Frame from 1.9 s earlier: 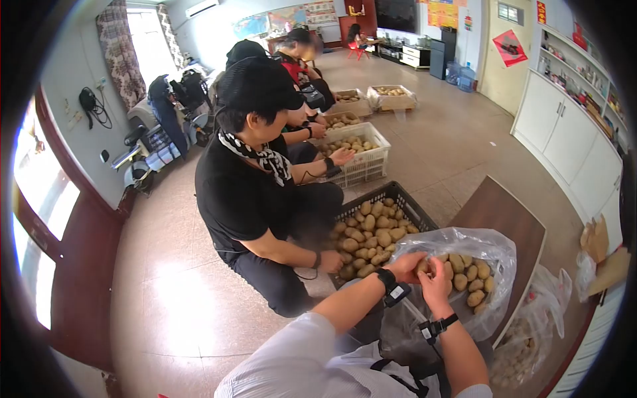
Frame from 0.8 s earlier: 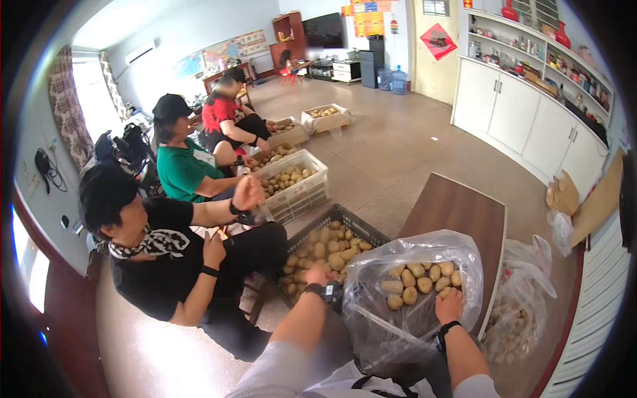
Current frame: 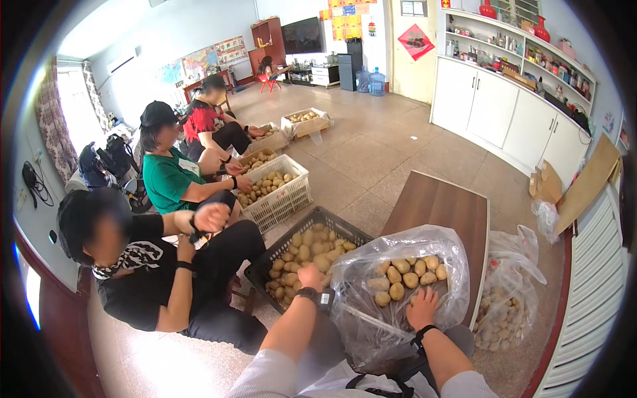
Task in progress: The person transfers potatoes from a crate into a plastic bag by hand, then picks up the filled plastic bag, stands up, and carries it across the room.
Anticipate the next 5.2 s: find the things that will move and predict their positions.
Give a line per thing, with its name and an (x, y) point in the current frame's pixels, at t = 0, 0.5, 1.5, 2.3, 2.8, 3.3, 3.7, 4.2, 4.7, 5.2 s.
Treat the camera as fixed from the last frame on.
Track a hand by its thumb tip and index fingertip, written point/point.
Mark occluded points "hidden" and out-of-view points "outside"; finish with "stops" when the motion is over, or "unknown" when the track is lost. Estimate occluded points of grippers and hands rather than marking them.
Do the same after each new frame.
yellow-brown potato: (416, 298) (410, 303) (369, 292) hidden hidden hidden hidden hidden hidden hidden
oblong potato: (424, 307) (424, 307) (424, 307) (424, 298) (412, 306) (419, 306) (409, 302) (366, 285) (337, 266) (315, 266)
left hand: (316, 262)/(315, 267) (326, 260)/(327, 259) (373, 274)/(378, 282) (315, 257)/(317, 260) (314, 278)/(310, 274) (312, 277)/(304, 275) (322, 260)/(324, 262) (364, 271)/(369, 277) (331, 258)/(335, 259) (307, 260)/(310, 260)
right hand: (411, 302)/(422, 288) (408, 310)/(417, 298) (374, 286)/(376, 279) (417, 305)/(421, 293) (413, 309)/(416, 300) (413, 304)/(416, 298) (409, 297)/(409, 295) (376, 281)/(371, 283) (393, 294)/(390, 283) (400, 306)/(400, 296)

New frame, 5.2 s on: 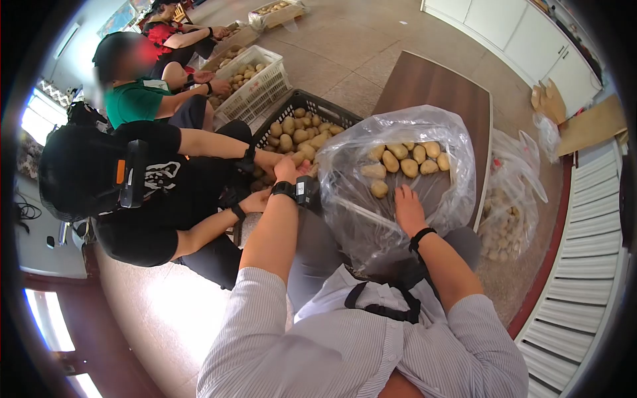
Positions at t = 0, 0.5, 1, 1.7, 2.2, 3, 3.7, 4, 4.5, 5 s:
yellow-brown potato: (401, 194) (404, 201) (405, 190) (364, 174) (368, 172) (369, 166) (341, 155) (301, 160) hidden hidden
yellow-brown potato: hidden hidden hidden hidden (445, 162) (439, 161) (425, 183) stops
left hand: (289, 152)/(292, 152) (289, 155)/(292, 155) (337, 149)/(339, 152) (366, 158)/(370, 165) (370, 156)/(372, 163) (371, 150)/(373, 157) (334, 141)/(342, 146) (296, 149)/(300, 151) (298, 157)/(298, 156) (331, 153)/(334, 152)
right hand: (400, 200)/(399, 188) (407, 209)/(404, 195) (399, 193)/(405, 181) (412, 175)/(413, 178) (449, 169)/(455, 164) (435, 168)/(447, 157) (420, 195)/(433, 175) (420, 200)/(433, 177) (423, 202)/(435, 185) (430, 195)/(430, 192)

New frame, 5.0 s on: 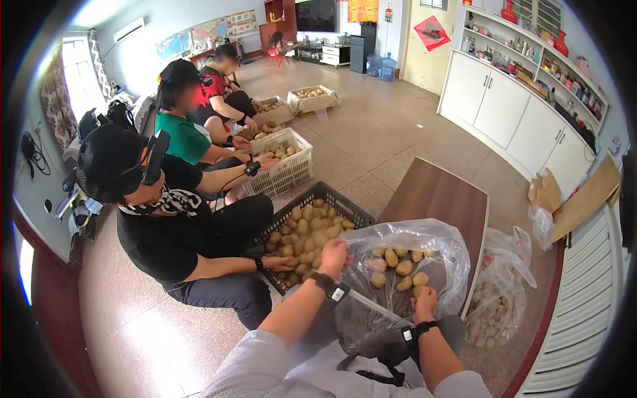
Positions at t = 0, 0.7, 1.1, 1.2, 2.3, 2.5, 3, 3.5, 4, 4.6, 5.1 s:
yellow-brown potato: (404, 284) (377, 273) (356, 257) (350, 253) hidden hidden hidden hidden hidden hidden hidden
yellow-brown potato: (420, 279) (420, 279) (420, 279) (420, 279) (420, 279) (420, 279) (420, 279) (420, 279) (420, 279) (416, 280) (406, 292)
yellow-brown potato: (418, 293) (405, 283) (400, 277) (400, 278) (402, 291) (400, 292) (394, 295) (391, 277) (364, 261) hidden hidden
left hand: (345, 241)/(347, 241) (377, 258)/(380, 263) (354, 239)/(357, 244) (348, 236)/(351, 242) (314, 236)/(315, 237) (329, 234)/(331, 236) (362, 251)/(365, 254) (376, 261)/(374, 264) (367, 246)/(368, 252) (314, 232)/(316, 235) (315, 248)/(310, 245)
right hand: (424, 286)/(424, 284) (387, 262)/(380, 262) (393, 275)/(401, 266) (396, 279)/(405, 268) (401, 295)/(404, 280) (400, 295)/(405, 281) (398, 297)/(399, 287) (390, 274)/(387, 277) (394, 274)/(399, 263) (410, 290)/(416, 275) (404, 297)/(410, 283)

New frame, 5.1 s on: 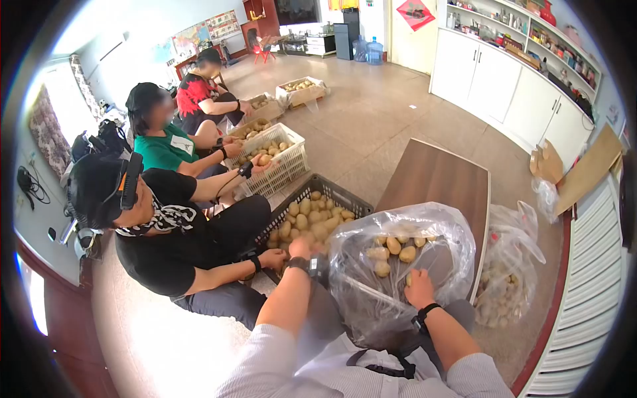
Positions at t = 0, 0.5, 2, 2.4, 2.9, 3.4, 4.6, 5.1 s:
yellow-brown potato: (410, 280) (408, 277) (310, 232) (316, 221) hidden hidden hidden hidden
yellow-brown potato: (381, 269) (381, 269) (381, 269) (381, 269) (384, 273) (397, 272) (319, 234) hidden
left hand: (316, 243)/(310, 240) (332, 229)/(336, 230) (303, 226)/(309, 227) (318, 221)/(319, 223) (337, 220)/(339, 222) (340, 226)/(341, 229) (327, 239)/(322, 237) (315, 236)/(315, 238)
right hand: (409, 285)/(414, 270) (403, 279)/(407, 271) (408, 260)/(412, 246) (395, 248)/(392, 237) (388, 262)/(393, 250) (400, 273)/(407, 260) (396, 291)/(400, 277) (403, 277)/(406, 271)

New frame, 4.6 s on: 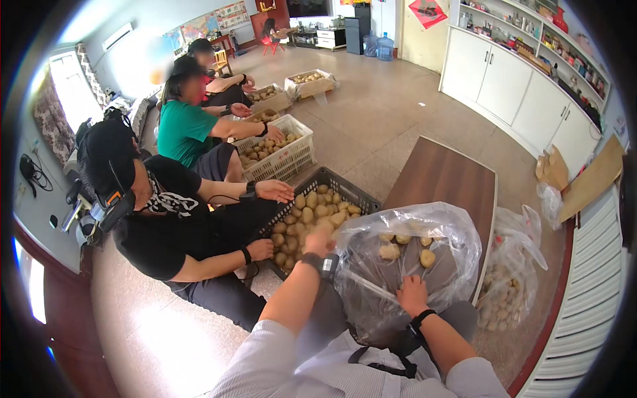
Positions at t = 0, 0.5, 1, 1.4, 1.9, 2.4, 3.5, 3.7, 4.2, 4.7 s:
yellow-brown potato: (427, 259) (427, 259) (427, 259) (427, 259) (426, 256) hidden (420, 263) (420, 268) stops
yellow-brown potato: hidden hidden (374, 252) (358, 241) hidden hidden hidden hidden hidden hidden
left hand: (332, 234)/(328, 231) (321, 231)/(321, 232) (371, 241)/(373, 242) (355, 228)/(360, 232) (321, 225)/(322, 225) (319, 244)/(315, 241) (310, 243)/(309, 243) (307, 242)/(303, 241) (322, 226)/(326, 229) (349, 229)/(353, 232)
right hand: (400, 290)/(405, 275) (408, 276)/(411, 269) (377, 251)/(374, 243) (388, 260)/(392, 252) (423, 260)/(435, 246) (423, 251)/(433, 233) (418, 272)/(426, 256) (419, 276)/(426, 261) (417, 282)/(423, 263) (412, 274)/(417, 266)

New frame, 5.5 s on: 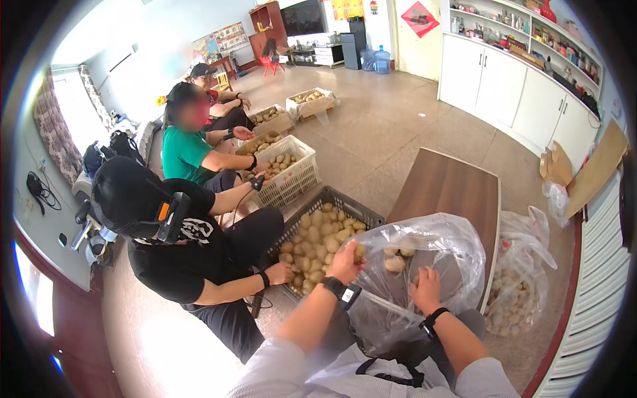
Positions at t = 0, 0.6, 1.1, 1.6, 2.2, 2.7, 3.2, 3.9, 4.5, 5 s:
yellow-brown potato: (416, 279) (418, 285) (415, 288) (396, 263) (342, 249) hidden hidden hidden hidden hidden
yellow-brown potato: hidden hidden hidden hidden hidden hidden hidden (418, 250) (438, 258) (438, 258)
left hand: (355, 238)/(359, 242) (328, 254)/(320, 251) (329, 235)/(336, 245) (383, 255)/(383, 262) (341, 237)/(345, 240) (315, 248)/(318, 250) (373, 246)/(375, 251) (374, 246)/(373, 247) (373, 250)/(374, 252) (378, 260)/(378, 263)
right hand: (415, 282)/(422, 266) (418, 288)/(421, 275) (415, 290)/(417, 281) (397, 269)/(401, 267) (426, 262)/(431, 259) (439, 247)/(441, 246) (425, 236)/(427, 234) (422, 252)/(425, 243) (399, 257)/(401, 243) (382, 263)/(388, 246)

